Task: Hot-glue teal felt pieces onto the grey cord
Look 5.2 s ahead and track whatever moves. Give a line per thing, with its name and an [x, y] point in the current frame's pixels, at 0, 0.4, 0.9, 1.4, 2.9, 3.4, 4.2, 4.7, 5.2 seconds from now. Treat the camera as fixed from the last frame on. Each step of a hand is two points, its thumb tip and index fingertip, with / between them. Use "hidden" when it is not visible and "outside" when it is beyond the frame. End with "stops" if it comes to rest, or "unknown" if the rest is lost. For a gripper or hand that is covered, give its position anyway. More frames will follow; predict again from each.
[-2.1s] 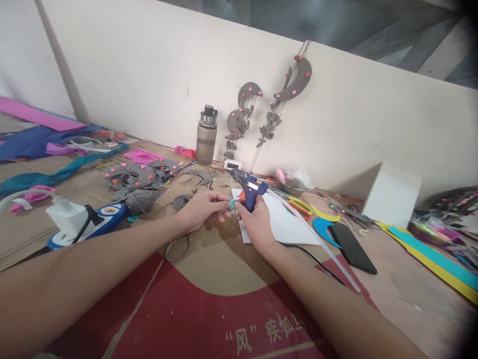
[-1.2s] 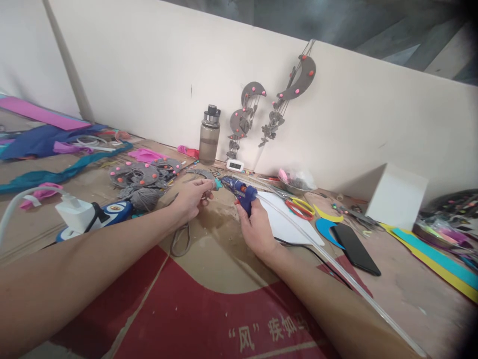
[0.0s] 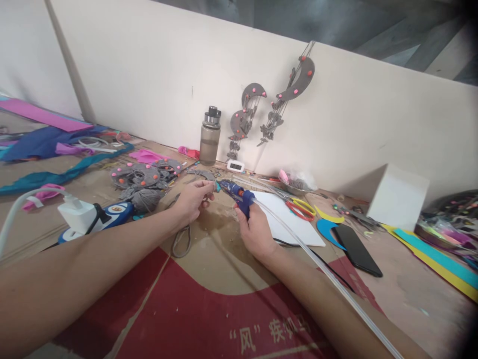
blue hot glue gun: [240, 194] [241, 194] [241, 194] [241, 194] [242, 194] [242, 195] [243, 194] [243, 195] [256, 189]
right hand: [239, 209]/[237, 202] [239, 208]/[237, 203] [239, 209]/[237, 202] [239, 209]/[237, 203] [240, 208]/[240, 199] [240, 209]/[240, 198] [240, 209]/[241, 198] [240, 209]/[240, 198] [251, 199]/[248, 195]

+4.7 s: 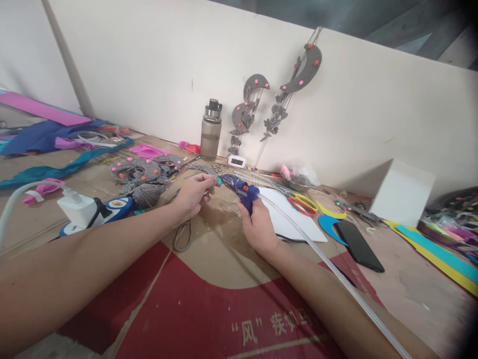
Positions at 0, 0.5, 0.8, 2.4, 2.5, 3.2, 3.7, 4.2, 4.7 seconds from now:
blue hot glue gun: [245, 189] [259, 184] [263, 181] [263, 192] stops
teal felt star: [219, 181] [218, 178] [228, 183] [235, 189] [236, 190] [238, 193] stops
grey cord: [182, 235] [183, 235] [183, 235] [195, 234] [200, 236] [207, 238] stops
left hand: [221, 178]/[215, 183] [219, 179]/[214, 180] [225, 186]/[224, 185] [231, 191]/[232, 187] [234, 192]/[235, 187] [240, 194]/[239, 194] stops
right hand: [242, 204]/[242, 193] [253, 194]/[250, 190] [258, 189]/[259, 191] unknown

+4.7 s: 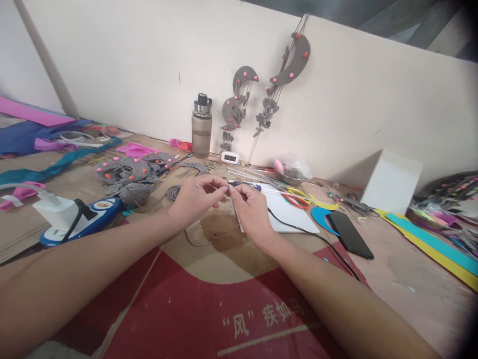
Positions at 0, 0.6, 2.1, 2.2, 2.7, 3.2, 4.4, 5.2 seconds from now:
teal felt star: [228, 190] [226, 191] [226, 194] [226, 194] [227, 196] [227, 199] [213, 211] [214, 209]
left hand: [229, 190]/[230, 189] [226, 190]/[227, 191] [226, 189]/[225, 192] [226, 189]/[225, 192] [228, 192]/[228, 194] [227, 191]/[229, 197] [214, 187]/[213, 197] [212, 182]/[212, 190]
right hand: [233, 189]/[229, 198] [231, 190]/[227, 199] [231, 190]/[232, 203] [231, 190]/[232, 202] [231, 192]/[231, 195] [232, 195]/[232, 199] [220, 211]/[219, 213] [220, 210]/[220, 212]

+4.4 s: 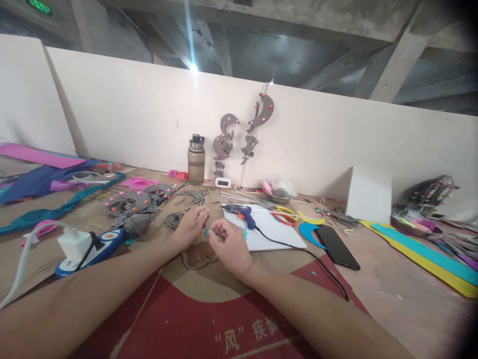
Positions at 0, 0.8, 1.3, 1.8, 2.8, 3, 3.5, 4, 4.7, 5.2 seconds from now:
teal felt star: [207, 233] [208, 232] [212, 229] [213, 228] [216, 224] [217, 223] [220, 223] [217, 218] [209, 207] [200, 197]
grey cord: [196, 261] [198, 263] [196, 263] [198, 261] [194, 260] [194, 259] [195, 259] [194, 258] [195, 258] [193, 250]
left hand: [208, 212]/[207, 221] [206, 207]/[206, 214] [206, 219]/[212, 224] [209, 208]/[212, 215] [212, 212]/[216, 218] [212, 215]/[217, 221] [217, 221]/[219, 222] [216, 218]/[215, 219] [206, 204]/[204, 207] [197, 195]/[195, 198]
right hand: [212, 233]/[212, 235] [213, 232]/[213, 234] [216, 228]/[217, 231] [217, 228]/[217, 230] [219, 224]/[220, 226] [221, 223]/[221, 225] [221, 223]/[221, 224] [223, 221]/[225, 214] [208, 236]/[201, 232] [222, 218]/[219, 208]

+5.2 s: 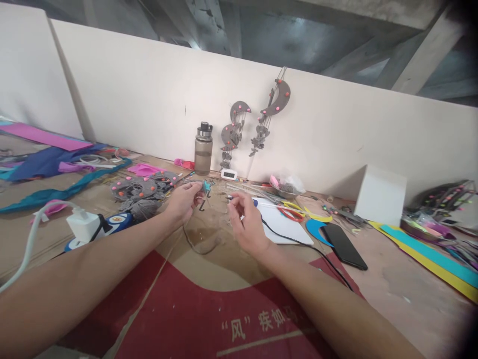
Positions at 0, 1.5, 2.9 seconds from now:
blue hot glue gun: [253, 202] [250, 203] [235, 190]
right hand: [230, 209]/[228, 199] [252, 212]/[254, 214] [235, 204]/[234, 191]

